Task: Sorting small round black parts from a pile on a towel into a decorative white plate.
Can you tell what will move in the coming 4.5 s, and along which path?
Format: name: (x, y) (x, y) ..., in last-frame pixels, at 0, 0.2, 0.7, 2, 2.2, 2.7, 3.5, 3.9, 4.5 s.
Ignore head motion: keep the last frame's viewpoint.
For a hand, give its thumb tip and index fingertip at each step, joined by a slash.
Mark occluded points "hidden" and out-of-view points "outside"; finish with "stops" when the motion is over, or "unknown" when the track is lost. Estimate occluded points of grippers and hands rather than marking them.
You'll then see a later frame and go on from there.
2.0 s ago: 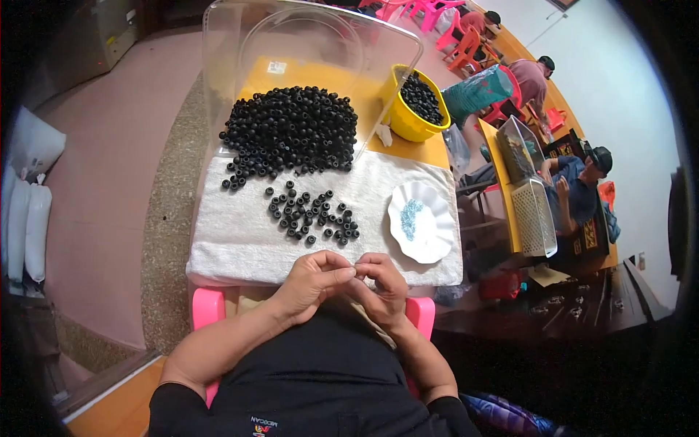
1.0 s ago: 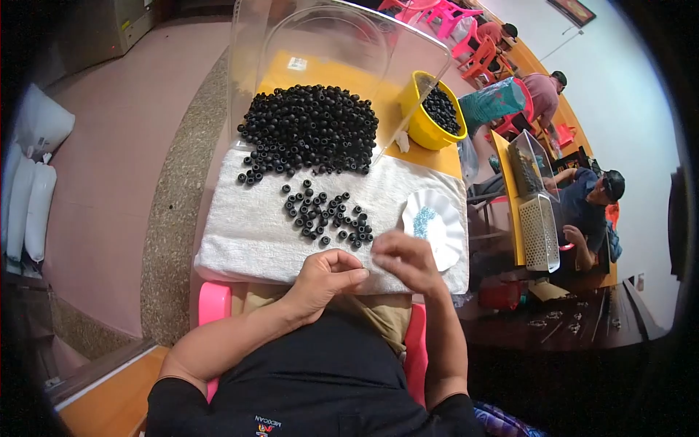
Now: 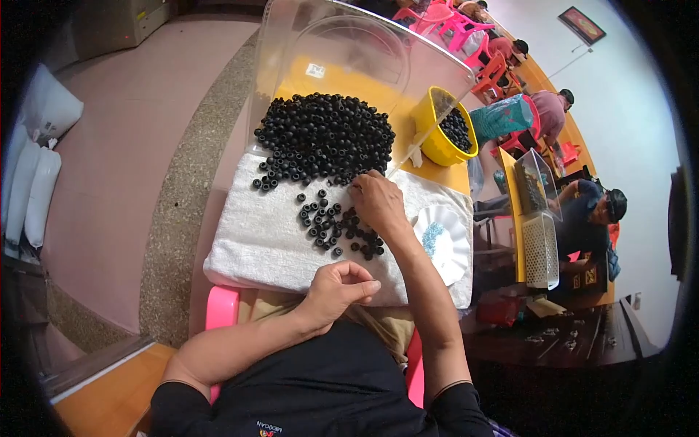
right hand: (355, 190)/(359, 187) (358, 189)/(362, 187) (366, 195)/(365, 193) (381, 280)/(378, 274) (383, 285)/(380, 282) (382, 287)/(377, 282) (375, 297)/(385, 273) (374, 300)/(382, 280) (375, 298)/(381, 282)

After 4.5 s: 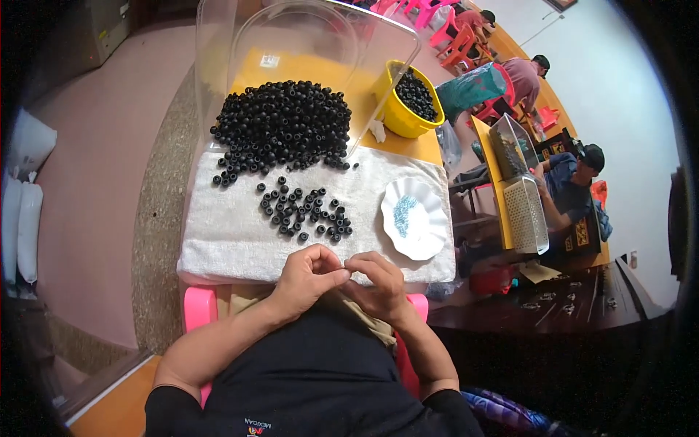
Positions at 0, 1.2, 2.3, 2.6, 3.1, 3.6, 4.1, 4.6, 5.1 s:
round black bead: hidden hidden (340, 218) (339, 250) hidden hidden hidden hidden hidden
thin beading thread: (346, 269) hidden hidden (340, 253) stops
left hand: (347, 274)/(341, 267) (349, 273)/(345, 271) (339, 257)/(335, 252) (338, 259)/(336, 253) stops
right hand: (348, 280)/(351, 263) (383, 170)/(384, 163) (344, 227)/(345, 214) (343, 260)/(344, 246) (343, 269)/(343, 256) (341, 272)/(343, 255) (343, 271)/(347, 253) (348, 267)/(345, 256) (350, 265)/(353, 258)

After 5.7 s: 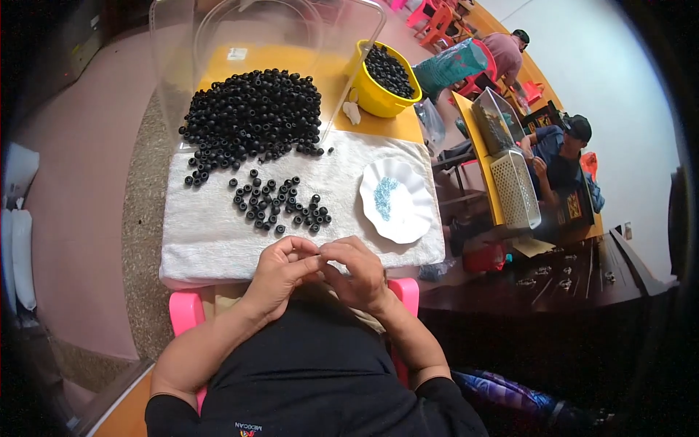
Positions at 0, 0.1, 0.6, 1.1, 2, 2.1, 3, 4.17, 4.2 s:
left hand: (318, 259)/(315, 249) (319, 261)/(316, 251) (327, 266)/(322, 260) (326, 265)/(321, 260) (331, 273)/(330, 267) (331, 274)/(330, 268) (334, 280)/(333, 274) (338, 290)/(335, 287) (338, 290)/(335, 286)
right hand: (324, 265)/(325, 251) (326, 268)/(327, 253) (411, 222)/(412, 214) (410, 219)/(406, 216) (342, 275)/(341, 269) (342, 276)/(341, 270) (343, 281)/(339, 277) (344, 286)/(344, 287) (344, 286)/(344, 288)

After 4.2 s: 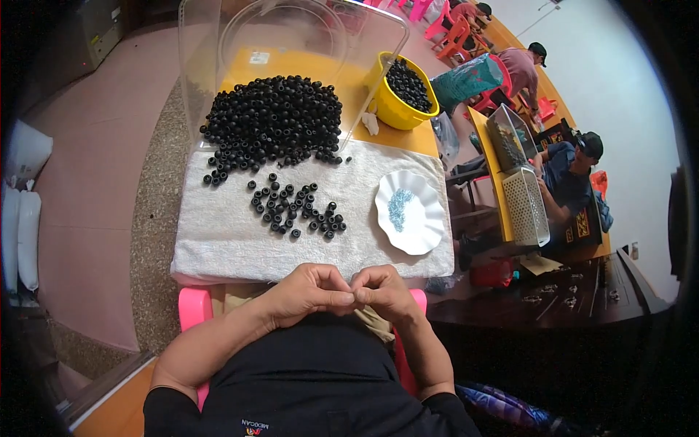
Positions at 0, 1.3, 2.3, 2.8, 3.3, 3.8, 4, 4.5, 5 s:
small oval black bead: (348, 160) (348, 160) (348, 160) (348, 159) (349, 176) (350, 196) (351, 204) (336, 250) (337, 251)
left hand: (349, 296)/(347, 292) (339, 269)/(338, 265) (346, 271)/(342, 267) (346, 273)/(345, 270) (346, 274)/(344, 270) (345, 271)/(341, 269) (342, 270)/(340, 265) (337, 266)/(341, 253) (340, 269)/(342, 255)
right hand: (355, 293)/(354, 294) (340, 211)/(339, 203) (315, 199)/(311, 191) (356, 164)/(354, 156) (359, 173)/(353, 166) (354, 189)/(350, 183) (355, 202)/(351, 200) (342, 253)/(342, 247) (345, 256)/(345, 249)

